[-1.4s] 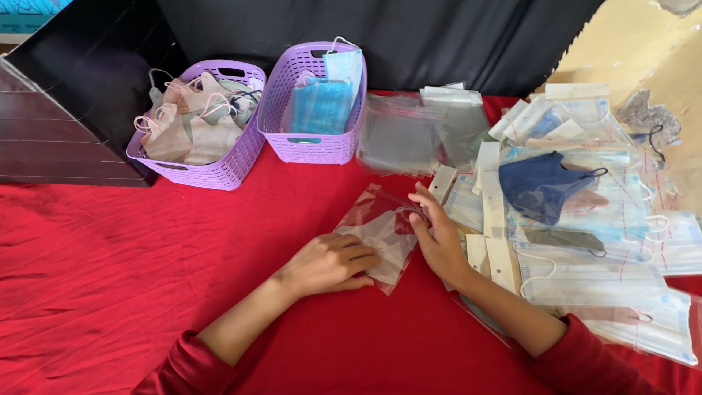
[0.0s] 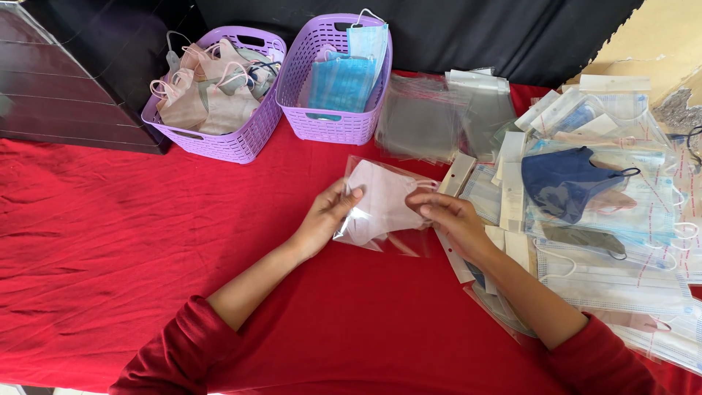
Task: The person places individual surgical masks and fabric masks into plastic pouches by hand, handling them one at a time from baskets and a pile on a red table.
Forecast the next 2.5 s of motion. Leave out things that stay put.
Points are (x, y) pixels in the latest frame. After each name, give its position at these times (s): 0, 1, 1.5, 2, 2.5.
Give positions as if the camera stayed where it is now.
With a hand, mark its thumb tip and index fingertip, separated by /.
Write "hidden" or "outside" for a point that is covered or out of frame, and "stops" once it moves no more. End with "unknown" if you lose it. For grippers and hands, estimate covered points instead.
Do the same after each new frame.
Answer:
pale pink mask in clear pouch: (386, 205) (400, 207) (586, 170) (618, 163) (618, 163)
left hand: (358, 191)/(366, 183) (373, 206)/(375, 182) (383, 242)/(392, 217) (385, 238)/(390, 234) (344, 93)/(343, 84)
right hand: (423, 207)/(413, 198) (440, 188)/(444, 166) (627, 143)/(647, 127) (402, 230)/(398, 201) (394, 248)/(384, 219)

